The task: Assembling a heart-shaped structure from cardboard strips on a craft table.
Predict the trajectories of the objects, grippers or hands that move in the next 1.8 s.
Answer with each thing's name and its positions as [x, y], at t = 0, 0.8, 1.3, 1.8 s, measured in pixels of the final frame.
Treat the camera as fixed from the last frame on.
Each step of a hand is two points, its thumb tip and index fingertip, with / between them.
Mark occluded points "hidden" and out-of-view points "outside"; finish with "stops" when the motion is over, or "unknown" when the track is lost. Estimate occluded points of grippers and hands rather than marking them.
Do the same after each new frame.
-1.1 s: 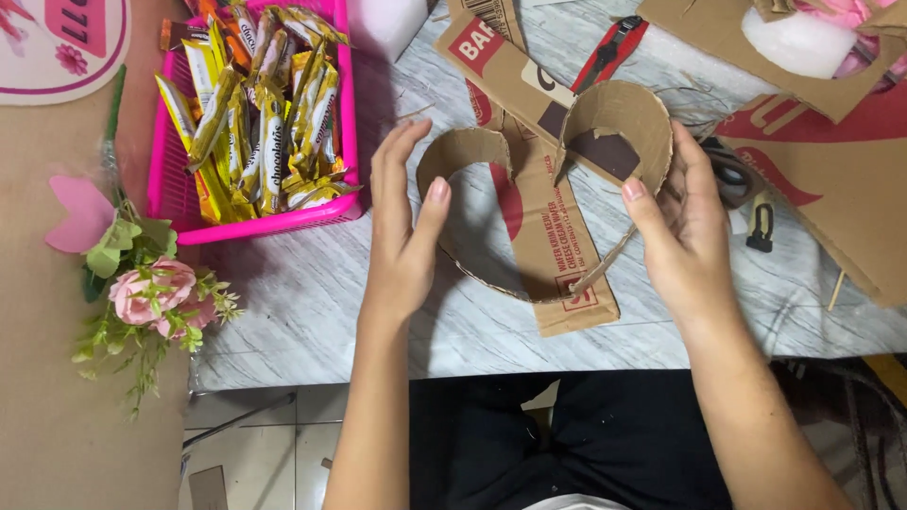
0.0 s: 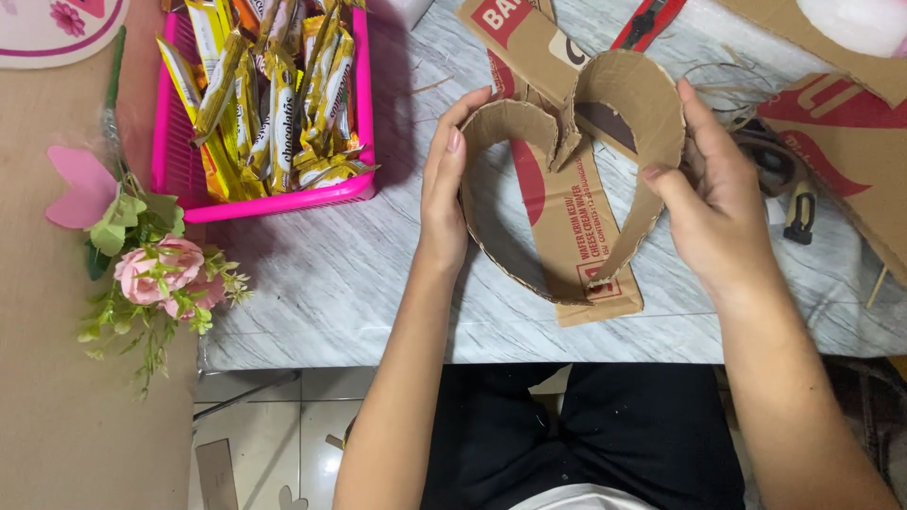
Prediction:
curved cardboard strip: [479, 220] [505, 118] [496, 100] [448, 177]
curved cardboard strip: [660, 142] [638, 95] [643, 50] [597, 226]
left hand: [456, 133]/[486, 93] [561, 165]/[526, 145] [556, 146]/[546, 140] [506, 145]/[503, 153]
right hand: [653, 169]/[682, 82] [590, 150]/[587, 121] [625, 134]/[649, 60] [692, 176]/[656, 150]

